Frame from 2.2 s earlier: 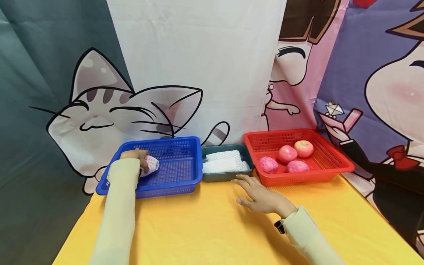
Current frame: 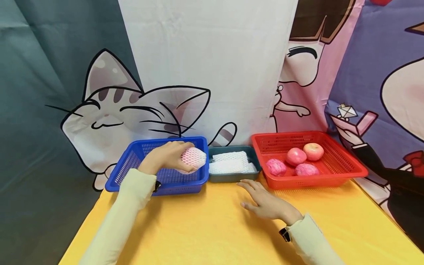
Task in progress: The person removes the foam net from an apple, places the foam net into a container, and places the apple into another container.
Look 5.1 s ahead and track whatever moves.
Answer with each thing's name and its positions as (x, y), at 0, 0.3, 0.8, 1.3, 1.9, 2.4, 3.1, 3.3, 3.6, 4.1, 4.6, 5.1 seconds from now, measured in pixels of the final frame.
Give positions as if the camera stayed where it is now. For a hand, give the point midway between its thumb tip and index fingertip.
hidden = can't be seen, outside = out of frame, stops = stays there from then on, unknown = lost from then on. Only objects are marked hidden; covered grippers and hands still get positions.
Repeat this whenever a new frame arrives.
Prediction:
pink apple: (190, 159) (196, 165) (211, 180) (217, 193) (224, 209) (227, 214) stops
white foam net: (193, 158) (199, 163) (214, 180) (221, 192) (227, 209) stops
left hand: (193, 159) (200, 164) (215, 180) (223, 193) (229, 209) (231, 213) (226, 216) (224, 216) (223, 214) (227, 212) stops
right hand: (239, 195) (239, 194) (241, 194) (242, 195) (244, 200) (244, 206) (241, 216) (240, 215) (237, 212) (236, 211) (230, 210) (230, 213)

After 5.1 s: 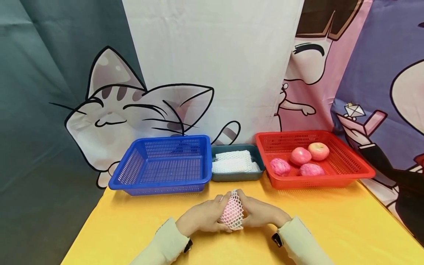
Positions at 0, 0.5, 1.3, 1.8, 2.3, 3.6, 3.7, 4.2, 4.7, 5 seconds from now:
pink apple: (230, 213) (229, 213) (232, 212) (235, 210) (237, 206) (243, 202) (243, 202) (246, 199) (248, 198) (250, 197)
white foam net: (233, 211) (230, 211) (232, 211) (234, 208) (235, 205) (236, 201) (237, 201) (236, 199) (236, 196) (236, 195)
left hand: (231, 212) (227, 211) (227, 208) (229, 203) (228, 199) (234, 199) (234, 199) (231, 198) (229, 196) (228, 195)
right hand: (233, 213) (228, 213) (229, 213) (230, 210) (233, 204) (236, 202) (236, 202) (239, 201) (242, 197) (244, 197)

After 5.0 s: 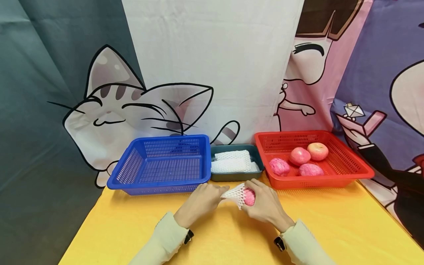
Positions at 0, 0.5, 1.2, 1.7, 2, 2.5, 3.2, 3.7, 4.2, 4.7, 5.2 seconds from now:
pink apple: (249, 197) (254, 193) (258, 189) (263, 186) (262, 186) (263, 184) (266, 182) (269, 176) (270, 174) (272, 162) (277, 145)
white foam net: (235, 195) (235, 190) (233, 179) (233, 177) (235, 175) (236, 170) (237, 163) (238, 161) (239, 160) (238, 158) (241, 157)
left hand: (227, 195) (228, 192) (226, 182) (228, 178) (228, 175) (227, 170) (227, 164) (229, 160) (230, 158) stops
right hand: (243, 197) (247, 194) (250, 188) (256, 183) (255, 182) (256, 180) (259, 177) (261, 173) (262, 171) (267, 158) (273, 142)

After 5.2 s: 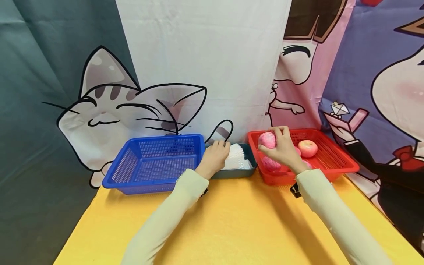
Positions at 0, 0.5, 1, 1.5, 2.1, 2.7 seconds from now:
pink apple: (268, 142) (274, 136) (274, 136) (273, 140) (272, 145) (265, 150)
left hand: (223, 153) (223, 153) (225, 161) (231, 166) (231, 170) (231, 170)
right hand: (265, 139) (269, 135) (272, 134) (274, 138) (274, 143) (272, 150)

